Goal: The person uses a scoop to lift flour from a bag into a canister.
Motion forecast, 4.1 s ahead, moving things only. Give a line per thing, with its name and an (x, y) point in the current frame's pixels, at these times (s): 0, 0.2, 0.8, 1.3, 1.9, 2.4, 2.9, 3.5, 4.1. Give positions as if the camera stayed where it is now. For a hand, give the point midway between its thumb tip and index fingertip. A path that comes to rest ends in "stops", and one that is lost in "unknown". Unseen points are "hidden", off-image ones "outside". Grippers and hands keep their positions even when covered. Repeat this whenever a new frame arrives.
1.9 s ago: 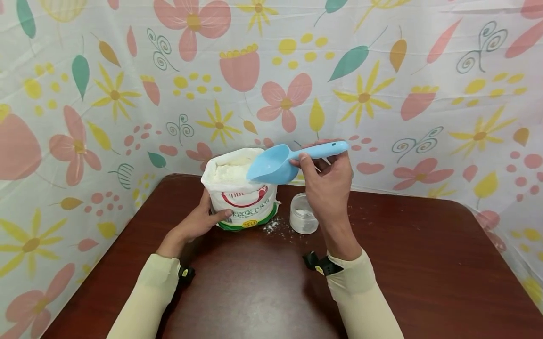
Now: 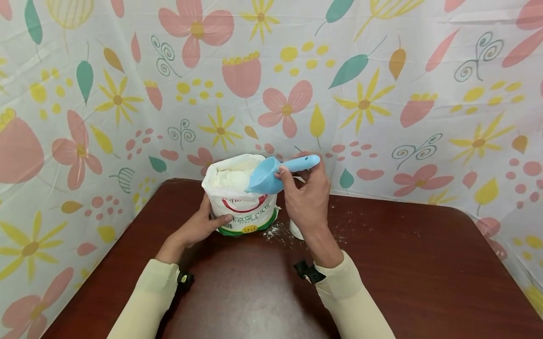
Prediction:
light blue plastic scoop: (275, 172) (274, 173) (273, 172) (272, 173) (270, 173) (269, 173) (267, 172) stops

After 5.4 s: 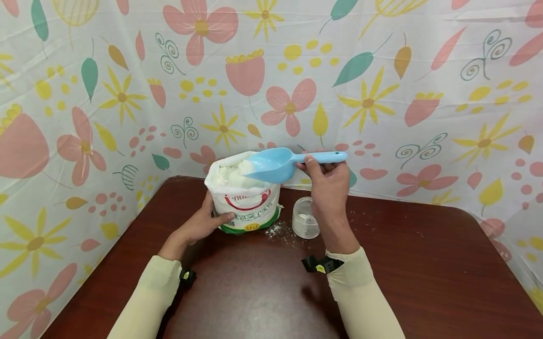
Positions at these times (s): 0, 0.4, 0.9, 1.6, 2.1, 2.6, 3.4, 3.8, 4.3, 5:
light blue plastic scoop: (286, 163) (294, 160) (310, 159) (326, 160) (337, 163) (344, 165) (363, 172) (363, 178) (360, 182) (355, 186)
right hand: (319, 155) (329, 152) (350, 148) (369, 149) (381, 153) (387, 154) (406, 160) (405, 164) (400, 168) (391, 172)

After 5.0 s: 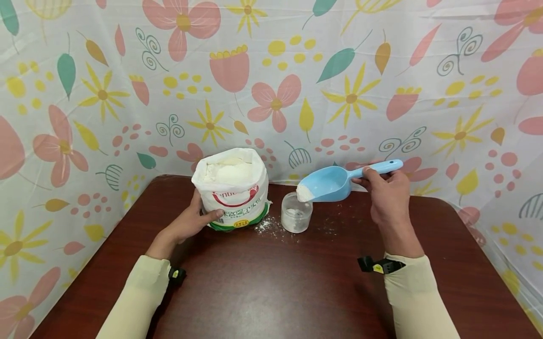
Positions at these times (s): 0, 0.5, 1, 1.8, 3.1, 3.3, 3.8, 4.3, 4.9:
light blue plastic scoop: (340, 180) (338, 182) (336, 184) (331, 186) (327, 186) (326, 186) (324, 187) (321, 187) (320, 187)
right hand: (374, 166) (369, 168) (365, 168) (359, 169) (350, 168) (350, 167) (345, 168) (338, 168) (336, 169)

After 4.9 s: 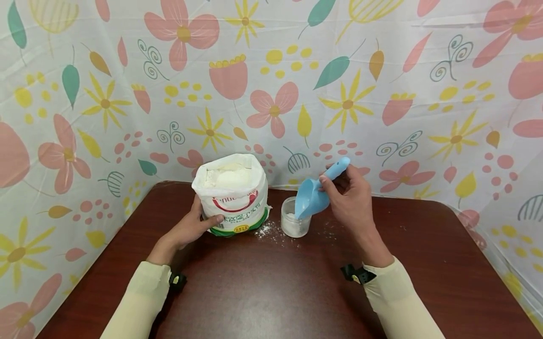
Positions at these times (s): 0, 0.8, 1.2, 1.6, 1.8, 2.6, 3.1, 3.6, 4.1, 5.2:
light blue plastic scoop: (318, 190) (319, 189) (319, 190) (320, 189) (321, 188) (320, 185) (316, 180) (313, 176) (302, 170) (280, 167)
right hand: (334, 173) (336, 172) (335, 173) (337, 172) (340, 171) (345, 165) (344, 162) (341, 158) (334, 151) (310, 153)

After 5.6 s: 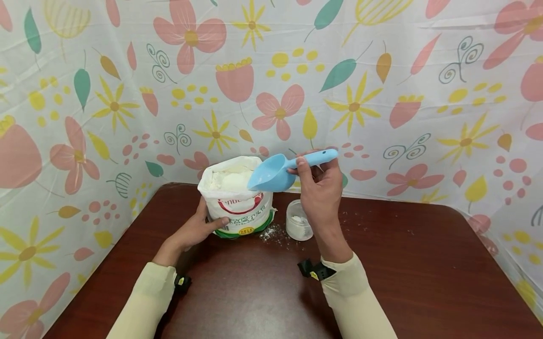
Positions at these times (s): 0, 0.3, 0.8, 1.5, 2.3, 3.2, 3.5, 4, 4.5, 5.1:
light blue plastic scoop: (284, 170) (282, 172) (277, 175) (272, 176) (269, 176) (267, 176) (265, 177) (263, 176) (259, 176) (255, 176)
right hand: (311, 157) (305, 159) (296, 163) (290, 165) (285, 166) (286, 167) (285, 167) (284, 168) (280, 170) (277, 172)

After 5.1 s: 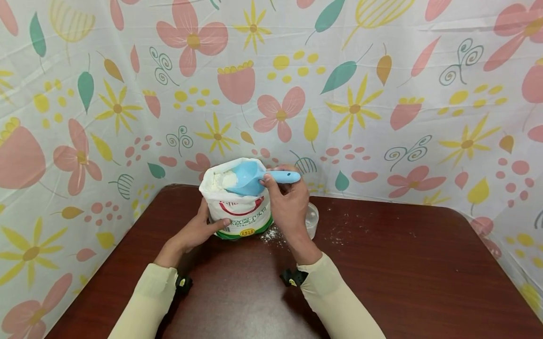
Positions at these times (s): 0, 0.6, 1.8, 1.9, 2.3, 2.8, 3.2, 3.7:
light blue plastic scoop: (256, 177) (256, 177) (272, 171) (274, 171) (279, 171) (285, 171) (290, 171) (301, 173)
right hand: (278, 173) (279, 172) (301, 162) (303, 160) (311, 159) (319, 159) (326, 159) (338, 161)

